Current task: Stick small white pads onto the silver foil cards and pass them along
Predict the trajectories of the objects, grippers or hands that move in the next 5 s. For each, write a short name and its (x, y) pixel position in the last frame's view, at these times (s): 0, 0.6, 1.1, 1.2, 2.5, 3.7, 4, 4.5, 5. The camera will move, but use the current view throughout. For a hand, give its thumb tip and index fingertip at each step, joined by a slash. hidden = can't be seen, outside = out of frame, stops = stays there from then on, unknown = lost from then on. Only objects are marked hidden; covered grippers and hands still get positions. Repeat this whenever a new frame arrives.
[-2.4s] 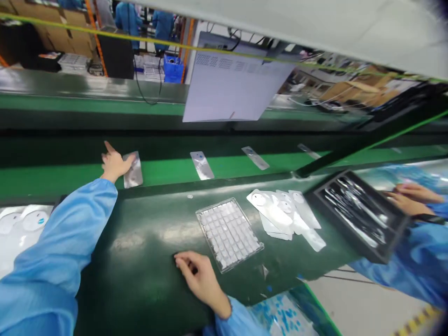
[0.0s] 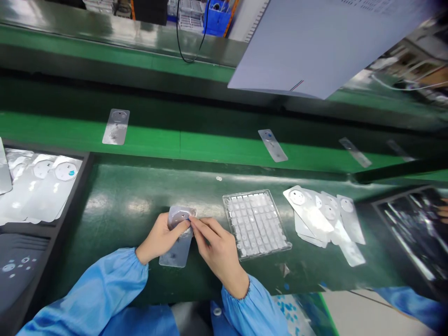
left hand: (191, 222)/(190, 226) (178, 214)/(182, 217) (181, 211)/(190, 210) (182, 210)/(191, 209) (190, 223)/(191, 214) (185, 218)/(189, 215) (184, 223)/(178, 193) (185, 223)/(169, 187) (187, 225)/(168, 188)
right hand: (196, 226)/(185, 215) (197, 226)/(192, 227) (339, 319)/(337, 322) (337, 314)/(337, 319) (190, 214)/(189, 222) (189, 214)/(187, 219) (188, 217)/(188, 223) stops

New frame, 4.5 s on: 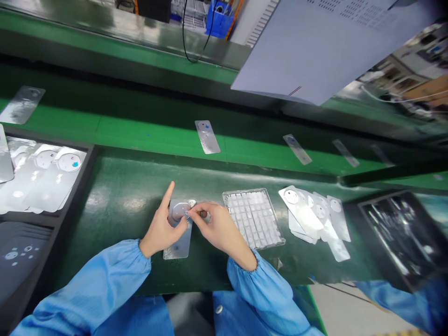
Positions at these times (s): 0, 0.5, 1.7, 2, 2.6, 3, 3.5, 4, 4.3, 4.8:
silver foil card: (179, 231) (180, 232) (123, 98) stops
silver foil card: (207, 136) (207, 136) (192, 127) (189, 125) (189, 224) (184, 230) (185, 233) (185, 234) (186, 238) (185, 239)
right hand: (190, 212)/(189, 218) (188, 213)/(190, 220) (216, 220)/(210, 224) (217, 218)/(209, 220) (197, 221)/(196, 237) (201, 217)/(189, 208) (198, 214)/(189, 210) (219, 219)/(215, 218) (203, 219)/(196, 215) (230, 219)/(226, 221)

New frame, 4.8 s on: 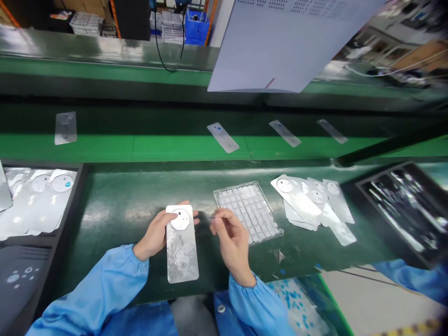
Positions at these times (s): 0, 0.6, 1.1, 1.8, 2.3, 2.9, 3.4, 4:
silver foil card: (181, 244) (177, 243) (285, 195) stops
silver foil card: (223, 137) (223, 137) (223, 137) (207, 204) (182, 234) (187, 247) stops
left hand: (182, 214)/(190, 204) (196, 213)/(190, 203) unknown
right hand: (217, 218)/(215, 220) (309, 290)/(310, 296) (307, 297)/(301, 291) (241, 229)/(232, 226) (186, 235)/(194, 253) (196, 228)/(187, 221) (198, 224)/(191, 222) (198, 227)/(187, 221)

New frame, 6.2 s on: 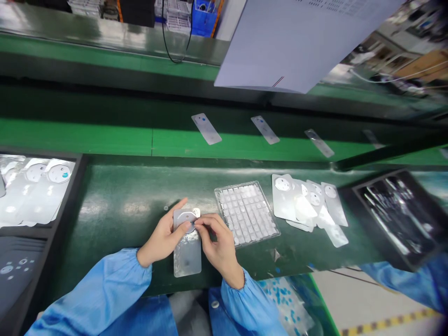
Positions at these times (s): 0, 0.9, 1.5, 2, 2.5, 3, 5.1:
silver foil card: (187, 243) (266, 217) (282, 192) stops
silver foil card: (206, 129) (206, 129) (196, 171) (186, 211) (176, 233) (182, 238) (296, 199)
silver foil card: (265, 130) (265, 130) (265, 130) (265, 130) (265, 130) (265, 130) (189, 124)
left hand: (192, 222)/(186, 199) (289, 201)/(272, 176) unknown
right hand: (199, 223)/(195, 225) (289, 292)/(283, 292) unknown

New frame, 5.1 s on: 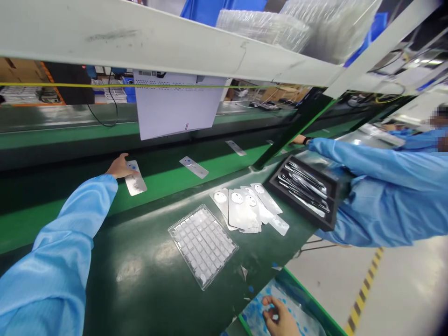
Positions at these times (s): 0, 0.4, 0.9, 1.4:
silver foil card: (134, 177) (135, 256) (165, 316) (177, 324)
left hand: (139, 171)/(127, 154) (130, 244)/(132, 239) (147, 290)/(152, 295) (147, 291)/(153, 298)
right hand: (264, 310)/(264, 308) (261, 283)/(263, 280) (152, 293)/(136, 287) (151, 290)/(140, 291)

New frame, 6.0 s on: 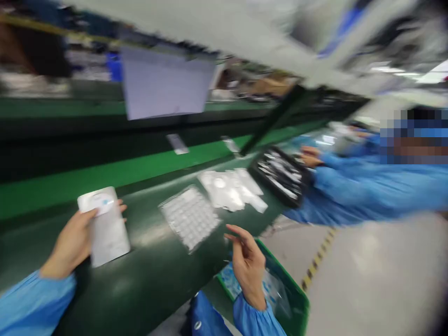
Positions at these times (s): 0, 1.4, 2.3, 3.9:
silver foil card: (104, 226) (113, 263) (113, 265) (218, 187)
silver foil card: (178, 144) (178, 144) (178, 144) (126, 206)
left hand: (104, 210)/(111, 198) (121, 244)/(124, 253) (116, 237)/(127, 235) (139, 184)/(139, 183)
right hand: (232, 236)/(225, 230) (128, 242)/(119, 243) (154, 233)/(158, 235) (194, 240)/(188, 242)

